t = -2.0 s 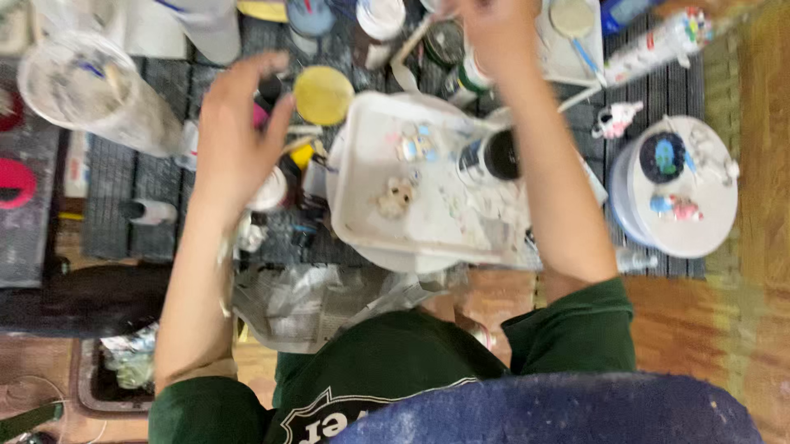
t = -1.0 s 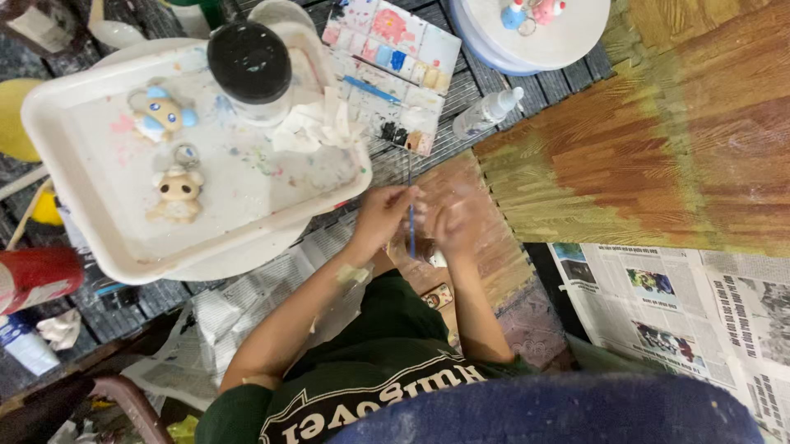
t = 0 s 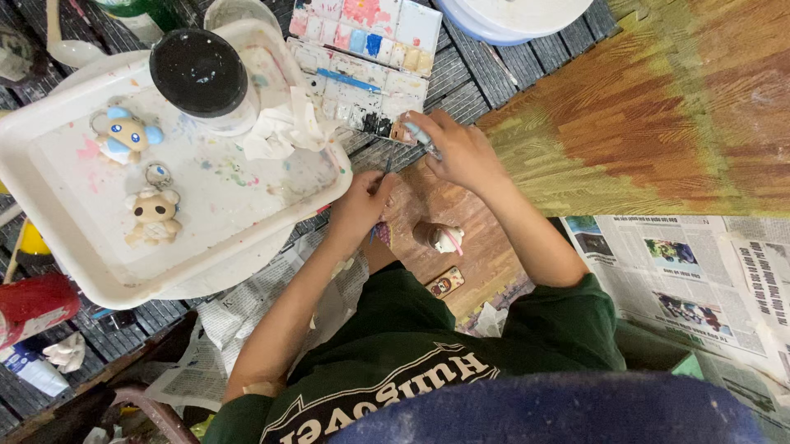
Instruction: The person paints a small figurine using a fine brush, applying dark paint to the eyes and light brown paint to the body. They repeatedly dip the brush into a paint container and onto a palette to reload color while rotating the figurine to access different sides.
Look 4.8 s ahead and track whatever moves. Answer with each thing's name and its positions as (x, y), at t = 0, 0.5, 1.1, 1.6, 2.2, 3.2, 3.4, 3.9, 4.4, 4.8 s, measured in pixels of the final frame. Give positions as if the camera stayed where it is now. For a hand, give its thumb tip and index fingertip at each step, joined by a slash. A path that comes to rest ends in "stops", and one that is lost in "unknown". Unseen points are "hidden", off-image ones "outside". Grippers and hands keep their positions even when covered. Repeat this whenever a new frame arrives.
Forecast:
thin blue paintbrush: (385, 170) (386, 170) (387, 168) (390, 177) (414, 218) (461, 139) (462, 135) (461, 122) (465, 127) (460, 136)
small clear spray bottle: (423, 138) (422, 139) (427, 137) (495, 72) (487, 74) stops
left hand: (395, 177)/(388, 184) (394, 180)/(388, 185) (394, 178)/(388, 189) (406, 175)/(407, 184) (410, 166)/(415, 176) (392, 177)/(380, 143) (392, 177)/(380, 154) (392, 179)/(382, 149) (392, 179)/(382, 148) (392, 178)/(379, 159)
right hand: (433, 158)/(407, 115) (431, 163)/(406, 120) (430, 158)/(408, 119) (479, 62)/(543, 42) (412, 195)/(417, 187) (457, 134)/(448, 133) (458, 129)/(449, 128) (461, 116)/(453, 120) (466, 123)/(458, 124) (461, 134)/(455, 130)

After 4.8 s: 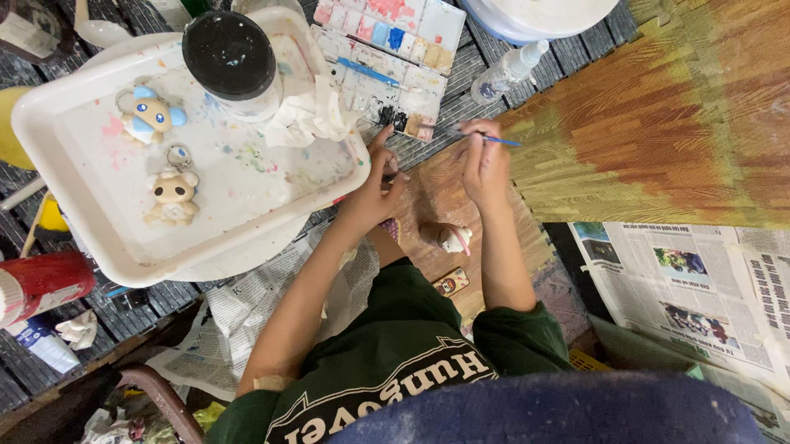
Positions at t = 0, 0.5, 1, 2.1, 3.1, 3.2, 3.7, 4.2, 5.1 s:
left hand: (406, 176)/(394, 157) (404, 177)/(392, 162) (404, 176)/(392, 159) (403, 177)/(396, 158) (404, 178)/(398, 138) (405, 177)/(398, 141) (405, 177)/(399, 151) (407, 179)/(399, 149) (205, 246)/(187, 237)
right hand: (476, 134)/(470, 130) (475, 135)/(468, 133) (473, 128)/(465, 129) (477, 117)/(471, 119) (476, 126)/(470, 127) (479, 129)/(474, 127) (475, 129)/(468, 129) (474, 132)/(467, 131) (489, 130)/(484, 126)

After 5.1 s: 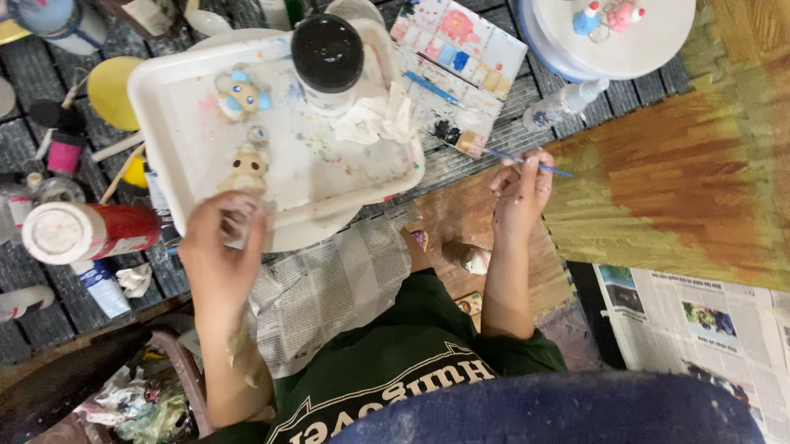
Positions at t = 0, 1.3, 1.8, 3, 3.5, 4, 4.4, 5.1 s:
thin blue paintbrush: (525, 162) (516, 170) (373, 172) (373, 174) (380, 169) (372, 163) (366, 159) (373, 159)
beige figurine keychain with dark eyes and white ears: (248, 170) (266, 180) (276, 187) (278, 190) (278, 190) (272, 188) (278, 188) (280, 188)
left hand: (256, 215)/(242, 203) (291, 199)/(243, 152) (307, 206)/(252, 164) (307, 209)/(252, 171) (306, 208)/(252, 170) (299, 212)/(247, 168) (304, 213)/(251, 170) (306, 212)/(253, 170)
right hand: (534, 159)/(530, 155) (513, 162)/(514, 161) (344, 175)/(340, 175) (345, 182)/(340, 180) (358, 169)/(355, 167) (339, 174)/(336, 168) (331, 174)/(327, 169) (338, 171)/(336, 167)

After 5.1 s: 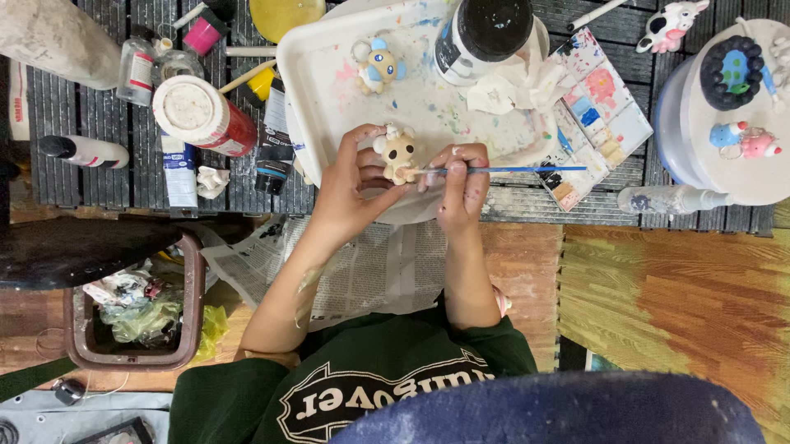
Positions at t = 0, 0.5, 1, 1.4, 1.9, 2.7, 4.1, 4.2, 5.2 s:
thin blue paintbrush: (496, 169) (497, 170) (501, 169) (499, 165) (482, 180) (494, 175) (495, 173) (496, 173) (508, 175)
right hand: (458, 164)/(453, 159) (455, 165)/(452, 158) (465, 164)/(461, 157) (466, 161)/(460, 157) (452, 168)/(457, 161) (441, 164)/(445, 168) (442, 158)/(441, 165) (443, 157)/(443, 164) (476, 156)/(471, 163)

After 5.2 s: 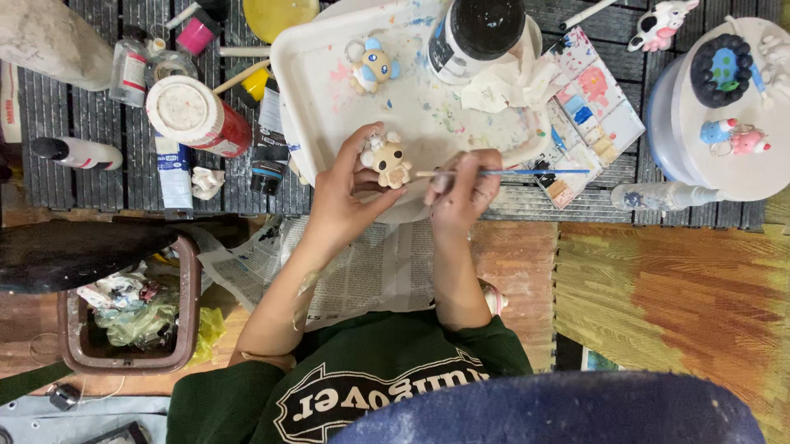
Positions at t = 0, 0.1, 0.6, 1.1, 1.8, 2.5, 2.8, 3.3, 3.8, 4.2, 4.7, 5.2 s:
thin blue paintbrush: (501, 173) (503, 169) (472, 146) (476, 140) (423, 150) (447, 124) (458, 112) (460, 117) (465, 119) (465, 118) (465, 116) (465, 111)
beige figurine keychain with dark eyes and white ears: (389, 163) (388, 162) (376, 170) (389, 195) (312, 146) (319, 94) (346, 100) (352, 104) (357, 103) stops
left hand: (402, 192)/(378, 125) (401, 193)/(377, 121) (392, 201)/(366, 141) (410, 220)/(372, 164) (333, 178)/(287, 105) (344, 128)/(286, 51) (361, 142)/(326, 55) (365, 144)/(334, 57) (364, 144)/(338, 55) (370, 148)/(340, 54) stops
right hand: (470, 154)/(464, 161) (480, 155)/(476, 159) (454, 134)/(447, 140) (439, 134)/(438, 136) (395, 131)/(386, 128) (410, 109)/(414, 100) (426, 103)/(420, 97) (410, 113)/(404, 107) (412, 114)/(405, 106) (410, 113)/(406, 106) stops

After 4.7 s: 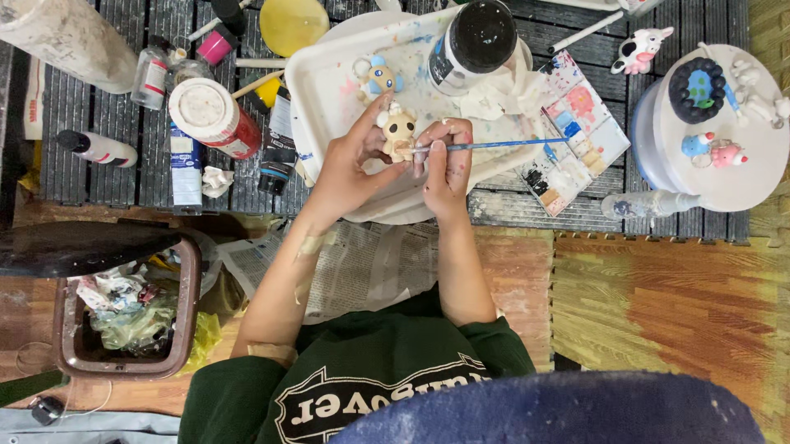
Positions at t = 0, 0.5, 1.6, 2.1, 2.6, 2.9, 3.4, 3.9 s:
beige figurine keychain with dark eyes and white ears: (397, 132) (398, 132) (397, 132) (390, 131) (389, 121) (382, 117) (393, 117) (397, 126)
left hand: (404, 168)/(386, 90) (404, 168)/(385, 91) (403, 168)/(382, 90) (404, 164)/(372, 95) (376, 140)/(371, 86) (374, 136)/(364, 89) (381, 139)/(370, 93) (382, 141)/(379, 104)
right hand: (436, 139)/(437, 132) (435, 137)/(433, 133) (444, 134)/(441, 129) (454, 132)/(456, 126) (457, 128)/(463, 128) (459, 127)/(465, 128) (458, 131)/(459, 131) (455, 133)/(455, 130)

